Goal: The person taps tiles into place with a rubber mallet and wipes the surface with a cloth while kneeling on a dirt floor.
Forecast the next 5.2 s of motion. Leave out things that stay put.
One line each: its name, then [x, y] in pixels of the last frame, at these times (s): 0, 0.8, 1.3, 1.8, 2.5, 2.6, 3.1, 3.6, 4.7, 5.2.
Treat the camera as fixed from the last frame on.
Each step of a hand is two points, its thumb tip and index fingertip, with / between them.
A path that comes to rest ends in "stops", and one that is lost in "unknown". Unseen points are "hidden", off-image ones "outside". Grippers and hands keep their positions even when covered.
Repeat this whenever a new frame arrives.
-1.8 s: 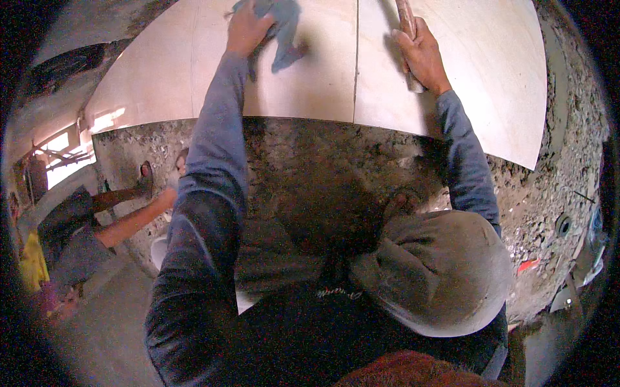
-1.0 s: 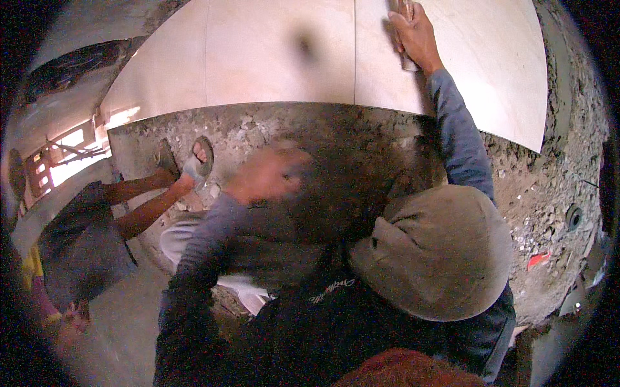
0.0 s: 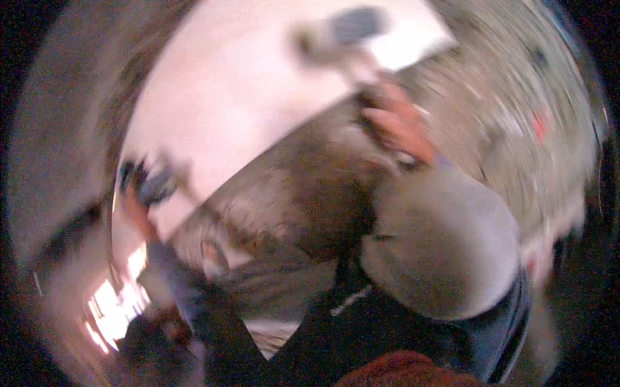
rubber mallet with wooden handle: [366, 66] [154, 253] [159, 271] [168, 282] [171, 262] [173, 274] [173, 274] [169, 270] [158, 292] [138, 274]
blue-grey cloth: [150, 182] [171, 157] [171, 157] hidden hidden hidden hidden hidden hidden hidden
metal mason's trowel: [492, 155] [478, 151] [346, 155] [255, 199] [384, 103] [369, 109] [282, 173] [377, 80] [332, 100] [227, 222]
left hand: [132, 175]/[132, 165] [164, 244]/[155, 221] [145, 260]/[137, 240] [153, 273]/[146, 250] [161, 257]/[156, 235] [164, 256]/[158, 237] [168, 255]/[156, 238] [168, 260]/[159, 240] [156, 285]/[152, 268] [128, 288]/[119, 253]
right hand: [379, 118]/[371, 93] [472, 183]/[478, 180] [417, 142]/[413, 116] [338, 144]/[305, 144] [446, 115]/[418, 78] [445, 112]/[417, 83] [373, 133]/[338, 117] [459, 101]/[447, 75] [412, 71]/[392, 54] [244, 159]/[235, 153]

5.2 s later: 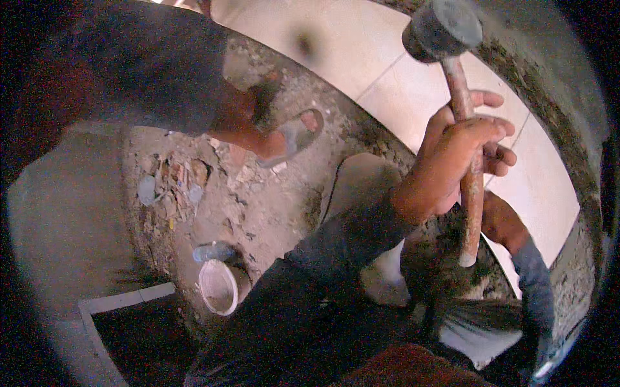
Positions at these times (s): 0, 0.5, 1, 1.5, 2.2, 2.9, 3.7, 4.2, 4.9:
rubber mallet with wooden handle: [463, 111] [486, 135] [494, 166] [431, 114] [373, 86] [490, 143] [481, 151] [481, 166] [487, 165]
metal mason's trowel: [440, 197] [335, 114] hidden hidden hidden hidden hidden hidden hidden
left hand: [499, 124]/[489, 99] [505, 164]/[507, 144] [476, 211]/[485, 199] [455, 134]/[459, 122] [400, 89]/[396, 77] [419, 88]/[407, 74] [423, 49]/[415, 36] [421, 34]/[406, 21] [405, 41]/[395, 30]
right hand: [476, 209]/[476, 198] [393, 165]/[392, 152] [424, 215]/[426, 198] [455, 242]/[453, 227] [401, 126]/[370, 128] [479, 169]/[475, 171] [471, 176]/[470, 177] [469, 191]/[468, 194] [474, 188]/[473, 191]

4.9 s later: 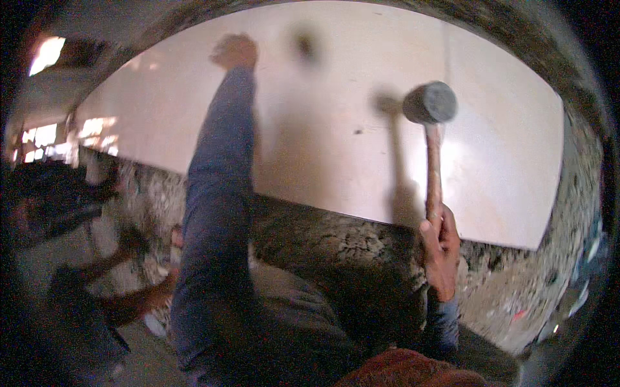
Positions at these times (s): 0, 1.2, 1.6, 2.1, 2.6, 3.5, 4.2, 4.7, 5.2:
rubber mallet with wooden handle: [433, 160] [508, 109] [466, 145] [329, 152] [295, 165] [466, 193] [457, 187] [339, 107] [339, 70]
left hand: [247, 40]/[230, 37] [454, 74]/[443, 41] [329, 136]/[319, 104] [264, 144]/[228, 145] [268, 140]/[231, 140] [313, 169]/[283, 130] [258, 114]/[235, 112] [251, 75]/[223, 68] [245, 46]/[221, 44]
right hand: [423, 219]/[426, 206] [506, 134]/[489, 125] [452, 195]/[455, 184] [347, 200]/[351, 191] [316, 191]/[325, 180] [468, 231]/[473, 230] [456, 232]/[458, 234] [356, 147]/[365, 136] [325, 109]/[336, 109]

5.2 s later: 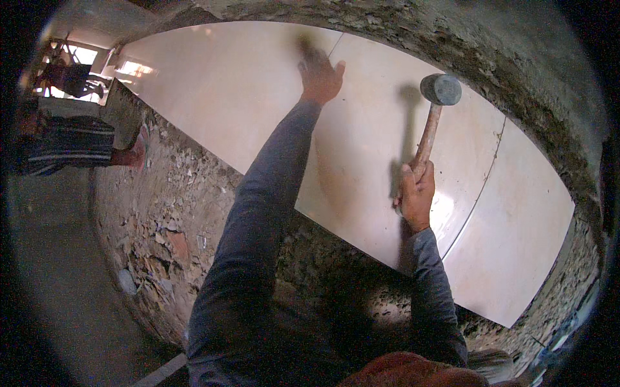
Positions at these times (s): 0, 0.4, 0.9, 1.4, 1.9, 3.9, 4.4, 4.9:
rubber mallet with wooden handle: [428, 135] [431, 135] [432, 134] [435, 135] [410, 140] [506, 287] [507, 255] [498, 255]
left hand: [343, 63]/[319, 49] [355, 48]/[332, 35] [388, 66]/[380, 44] [338, 114]/[328, 86] [350, 128]/[318, 93] unknown
right hand: [405, 165]/[411, 167] [407, 166]/[413, 170] [409, 166]/[415, 168] [413, 164]/[419, 167] [399, 155]/[389, 164] [526, 279]/[517, 275] [487, 269]/[477, 265] [486, 262]/[469, 260]

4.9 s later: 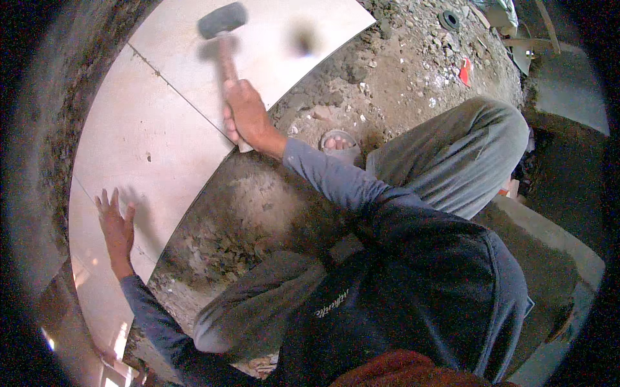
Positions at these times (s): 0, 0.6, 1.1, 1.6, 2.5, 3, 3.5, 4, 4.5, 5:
rubber mallet with wooden handle: [228, 63] [248, 55] [206, 95] [166, 149] [152, 172] [151, 137] [156, 187] [184, 265] [175, 259] [180, 262]
left hand: [129, 205]/[112, 190] [158, 194]/[141, 178] [169, 191]/[139, 179] [144, 189]/[123, 195] [135, 248]/[125, 257] [164, 241]/[148, 241] [145, 266]/[135, 264] [139, 242]/[126, 245] stops
right hand: [226, 82]/[229, 100] [244, 71]/[250, 84] [216, 121]/[225, 130] [182, 168]/[192, 170] [171, 184]/[181, 184] [169, 157]/[174, 153] [177, 195]/[174, 178] [206, 248]/[186, 250] [195, 253]/[176, 252] [197, 256]/[180, 251]

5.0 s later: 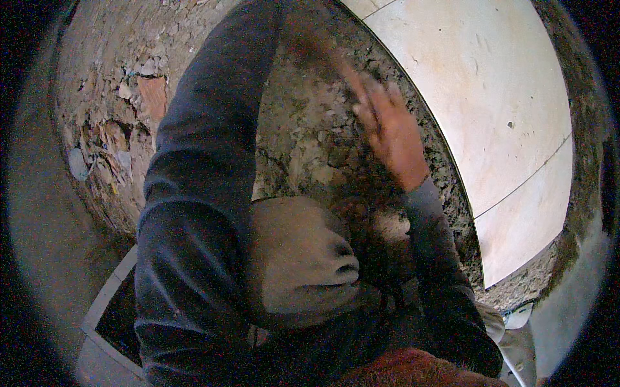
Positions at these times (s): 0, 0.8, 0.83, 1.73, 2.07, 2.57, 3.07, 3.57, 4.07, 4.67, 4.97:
rubber mallet with wooden handle: [341, 66] [489, 128] [493, 132] [541, 174] [568, 186] [557, 267] [442, 341] [418, 384] outside hidden hidden
left hand: outside [369, 11]/outside [375, 22]/[368, 3] [387, 175]/[408, 149] [424, 238]/[431, 215] [451, 241]/[459, 223] [83, 364]/[98, 314] [86, 30]/[113, 20] outside outside outside
right hand: [359, 110]/[366, 76] [465, 168]/[471, 149] [467, 171]/[474, 153] [512, 208]/[518, 189] [542, 210]/[543, 192] [534, 296]/[533, 295] [429, 350]/[429, 351] outside outside outside outside

